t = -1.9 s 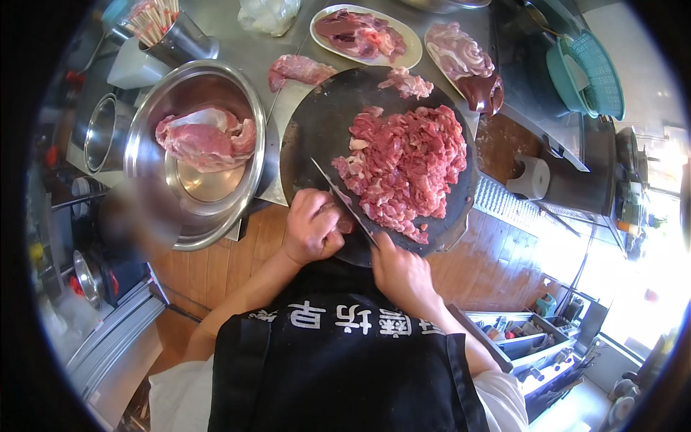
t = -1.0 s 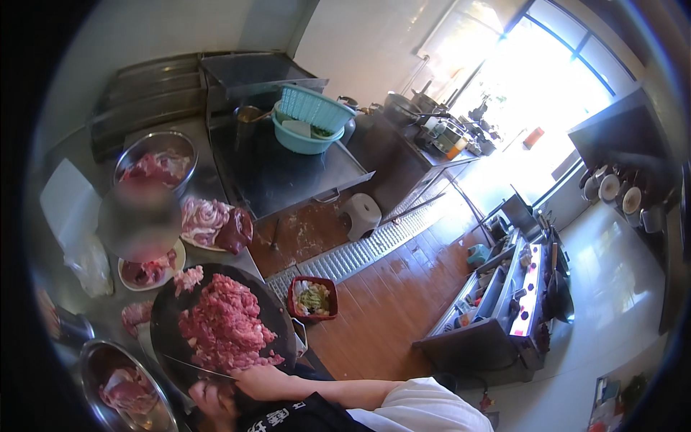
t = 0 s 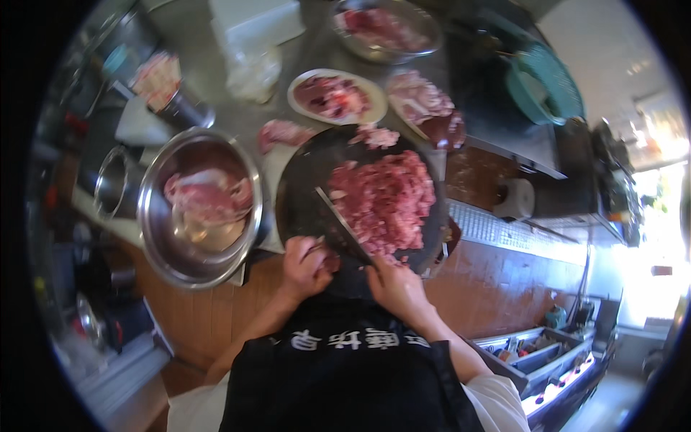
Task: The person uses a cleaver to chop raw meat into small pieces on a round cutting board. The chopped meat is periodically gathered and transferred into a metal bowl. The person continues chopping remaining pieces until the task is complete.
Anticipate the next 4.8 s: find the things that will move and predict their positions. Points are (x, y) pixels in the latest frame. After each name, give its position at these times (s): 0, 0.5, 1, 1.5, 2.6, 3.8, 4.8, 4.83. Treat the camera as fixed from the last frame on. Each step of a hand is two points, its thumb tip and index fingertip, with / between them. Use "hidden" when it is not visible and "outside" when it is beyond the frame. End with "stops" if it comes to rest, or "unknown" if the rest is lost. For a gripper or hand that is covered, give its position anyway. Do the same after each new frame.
steel cleaver: (345, 228) (320, 236) (338, 254) (347, 258) (344, 252) (357, 221) hidden hidden
left hand: (326, 264)/(327, 252) (329, 265)/(332, 255) (328, 269)/(330, 259) (328, 268)/(331, 258) (328, 268)/(328, 257) (325, 263)/(324, 254) (317, 248)/(331, 258) (316, 246)/(330, 256)
right hand: (370, 268)/(374, 266) (353, 271)/(360, 268) (371, 290)/(380, 287) (378, 293)/(386, 289) (374, 286)/(382, 284) (379, 261)/(387, 262) unknown

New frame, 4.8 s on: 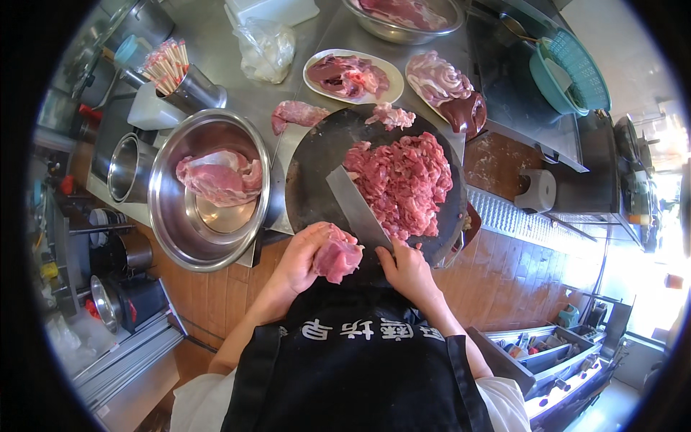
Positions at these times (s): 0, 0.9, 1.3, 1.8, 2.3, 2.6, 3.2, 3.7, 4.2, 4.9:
steel cleaver: hidden (359, 209) (360, 209) (359, 209) (360, 209) (360, 208) (350, 232) (320, 194) (326, 210) (331, 200)
small chunk of raw meat: (338, 255) (320, 235) (324, 233) (330, 228) (332, 244) (323, 224) (331, 231) (330, 233) (334, 241) (333, 232)
left hand: (325, 228)/(339, 239) (304, 215)/(323, 215) (325, 249)/(328, 218) (328, 233)/(322, 209) (334, 257)/(322, 235) (329, 243)/(322, 218) (335, 239)/(332, 227) (343, 240)/(332, 225) (339, 237)/(333, 223) (338, 235)/(331, 223)

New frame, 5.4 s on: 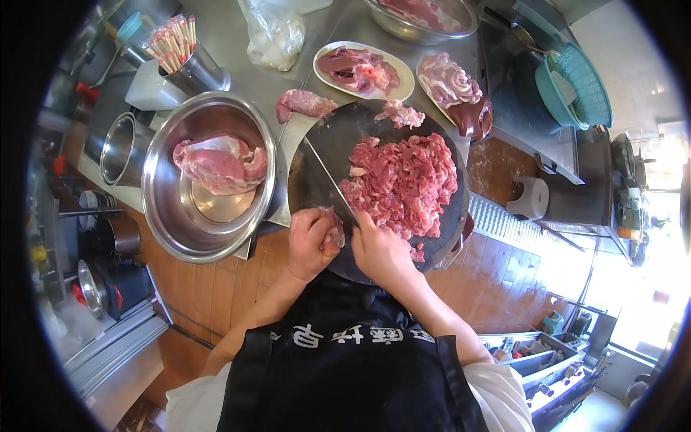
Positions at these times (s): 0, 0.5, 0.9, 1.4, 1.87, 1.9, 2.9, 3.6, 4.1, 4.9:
steel cleaver: (333, 185) (332, 185) (323, 193) (324, 208) (341, 223) (330, 212) (346, 230) (337, 218) (345, 229) (323, 200)
right hand: (357, 237)/(359, 224) (357, 236)/(360, 226) (354, 242)/(356, 231) (363, 257)/(364, 244) (370, 267)/(375, 261) (363, 256)/(369, 252) (375, 265)/(381, 259) (368, 257)/(374, 253) (371, 269)/(378, 262) (354, 241)/(362, 241)

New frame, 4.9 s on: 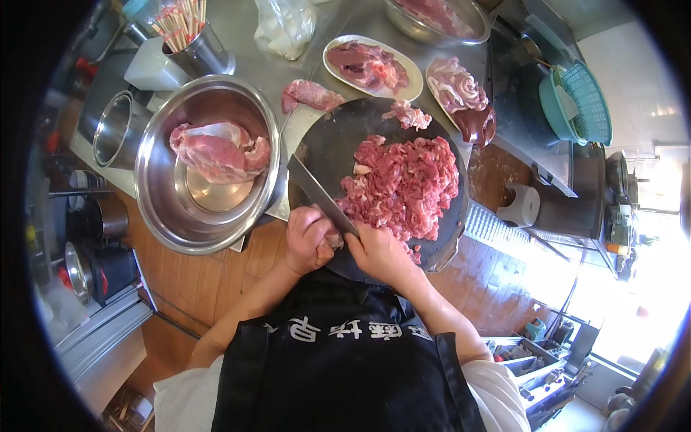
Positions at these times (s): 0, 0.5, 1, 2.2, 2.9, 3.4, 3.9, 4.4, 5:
steel cleaver: (323, 197) (323, 199) (411, 171) (361, 211) (356, 210) (361, 246) (366, 225) (349, 210) (357, 211)
left hand: (333, 239)/(329, 226) (332, 237)/(329, 225) (341, 241)/(329, 222) (343, 242)/(340, 206) (342, 239)/(346, 229) stops
right hand: (352, 240)/(359, 240) (350, 245)/(358, 242) (416, 214)/(424, 221) (376, 254)/(386, 254) (377, 258)/(383, 258) (395, 295)/(398, 287) (386, 271)/(393, 266) (374, 256)/(381, 251) (377, 258)/(388, 256)

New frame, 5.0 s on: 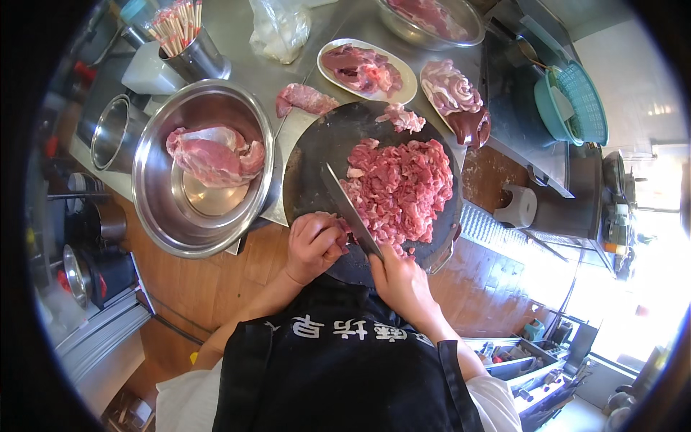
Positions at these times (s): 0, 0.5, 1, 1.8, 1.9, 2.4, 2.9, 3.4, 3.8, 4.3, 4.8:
steel cleaver: (351, 213) (344, 218) (326, 195) (358, 224) (360, 226) (347, 222) (327, 195) (322, 203) (338, 232) (332, 209) (332, 203)
small chunk of raw meat: (334, 233) (333, 235) (333, 237) (330, 236) (331, 236) (329, 237) (328, 234) (327, 238) (313, 242) (312, 241) (338, 246)
left hand: (336, 238)/(338, 232) (337, 240)/(337, 235) (335, 241)/(336, 235) (334, 242)/(332, 235) (336, 243)/(332, 235) (341, 245)/(333, 234) (337, 243)/(334, 233) (337, 245)/(330, 235) (316, 239)/(312, 224) (307, 227)/(305, 214) (340, 242)/(332, 222)
right hand: (372, 260)/(382, 257) (368, 254)/(377, 251) (355, 243)/(365, 242) (379, 266)/(387, 264) (379, 272)/(388, 271) (369, 261)/(379, 259) (351, 245)/(362, 245) (349, 252)/(361, 252) (350, 264)/(362, 264) (350, 242)/(357, 241) (348, 240)/(355, 238)

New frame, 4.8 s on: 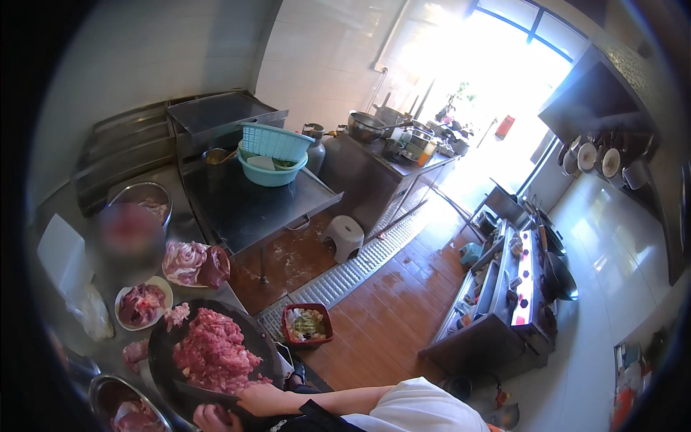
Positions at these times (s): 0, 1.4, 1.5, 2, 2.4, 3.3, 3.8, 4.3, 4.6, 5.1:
steel cleaver: (208, 395) (219, 399) (213, 389) (212, 393) (236, 406) (206, 404) (220, 406) (232, 403) (203, 381) (192, 390)
small chunk of raw meat: (223, 415) (208, 408) (208, 408) (213, 411) stops
left hand: (231, 411)/(213, 406) (191, 409)/(189, 403) (197, 414)/(195, 407) (222, 411)/(208, 406) (223, 413)/(212, 410) stops
right hand: (240, 405)/(245, 399) (245, 407)/(252, 402) (249, 403)/(256, 398) (249, 403)/(255, 398) (272, 407)/(274, 400) (243, 411)/(245, 403) (254, 412)/(258, 403) (264, 410)/(268, 403) (238, 397)/(244, 392) (227, 403)/(231, 395)

